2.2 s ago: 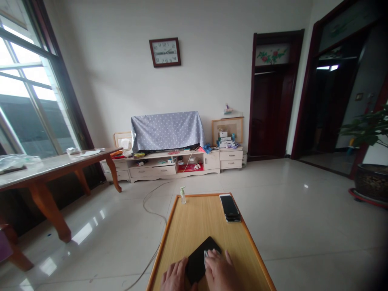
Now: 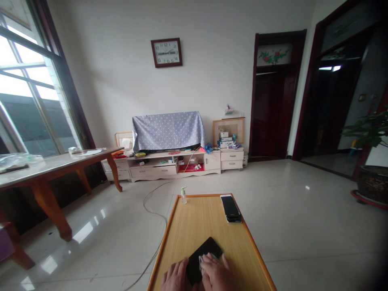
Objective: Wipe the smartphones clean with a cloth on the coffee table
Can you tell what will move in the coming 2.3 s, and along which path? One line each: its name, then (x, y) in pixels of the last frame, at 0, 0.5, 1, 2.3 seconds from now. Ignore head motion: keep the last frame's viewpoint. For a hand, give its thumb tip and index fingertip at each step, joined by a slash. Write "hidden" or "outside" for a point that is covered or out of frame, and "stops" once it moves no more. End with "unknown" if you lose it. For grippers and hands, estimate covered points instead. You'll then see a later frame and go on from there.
right hand: (204, 272)/(196, 265) (204, 273)/(196, 267) (201, 278)/(193, 270) (210, 266)/(204, 258)

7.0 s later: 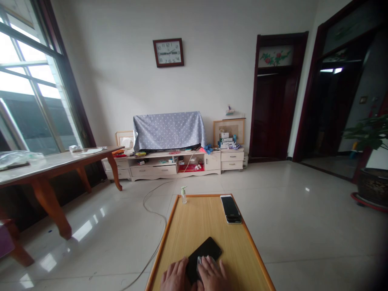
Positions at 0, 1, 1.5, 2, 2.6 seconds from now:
right hand: (201, 283)/(196, 265) (204, 275)/(196, 263) (203, 278)/(195, 264) (201, 282)/(194, 266) (201, 281)/(194, 266)

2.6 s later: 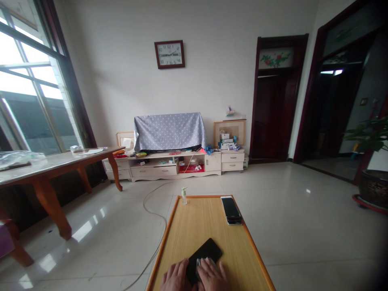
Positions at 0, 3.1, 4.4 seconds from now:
small white wiping cloth: (199, 263) (198, 263) (203, 253)
right hand: (202, 283)/(195, 267) (201, 280)/(194, 268) (205, 264)/(199, 256)

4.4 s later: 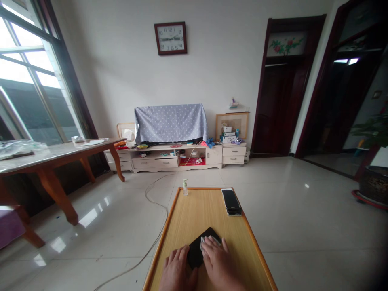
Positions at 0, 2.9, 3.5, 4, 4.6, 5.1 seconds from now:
black smartphone with blue back: (202, 247) (206, 233) stops
small white wiping cloth: (203, 241) (212, 225) (209, 226) (207, 229) (210, 227) (216, 226)
left hand: (192, 272)/(189, 248) (203, 243)/(196, 227) (204, 243)/(197, 226) (203, 246)/(198, 227) (201, 246)/(198, 226) (200, 244)/(197, 226)
right hand: (205, 251)/(199, 243) (213, 237)/(207, 227) (210, 239)/(206, 229) (209, 240)/(204, 231) (212, 235)/(208, 229) (216, 231)/(213, 228)

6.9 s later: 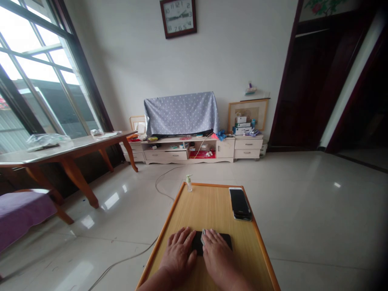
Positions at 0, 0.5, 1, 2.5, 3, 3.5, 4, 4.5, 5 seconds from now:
black smartphone with blue back: (210, 243) (208, 246) (202, 250) (198, 253) stops
small white wiping cloth: (204, 234) (196, 233) hidden (187, 241) (201, 240) (207, 245) (192, 253) (211, 253) (210, 248)
left hand: (196, 253)/(196, 232) (194, 254)/(195, 233) (188, 261)/(190, 238) (186, 265)/(187, 241) (185, 267)/(185, 241) unknown
right hand: (206, 246)/(202, 234) (195, 245)/(194, 234) (187, 251)/(189, 239) (180, 254)/(185, 242) (195, 249)/(200, 240) (202, 253)/(206, 244) (187, 266)/(190, 254) (205, 265)/(210, 254) (205, 258)/(209, 248)

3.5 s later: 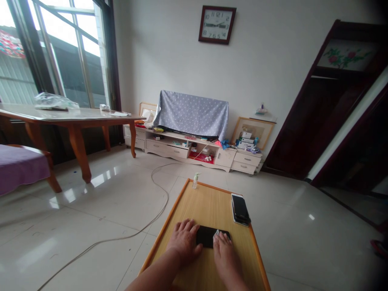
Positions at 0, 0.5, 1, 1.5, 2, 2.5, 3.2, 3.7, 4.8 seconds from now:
small white wiping cloth: (218, 234) (206, 238) (222, 242) (221, 237) (222, 234) (210, 236) (213, 225) (227, 237) (221, 229)
right hand: (215, 240)/(215, 234) (204, 247)/(202, 239) (218, 249)/(218, 243) (219, 244)/(219, 238) (220, 240)/(219, 235) (209, 243)/(207, 236) (212, 231)/(211, 223) (230, 249)/(226, 233) (224, 244)/(218, 226)

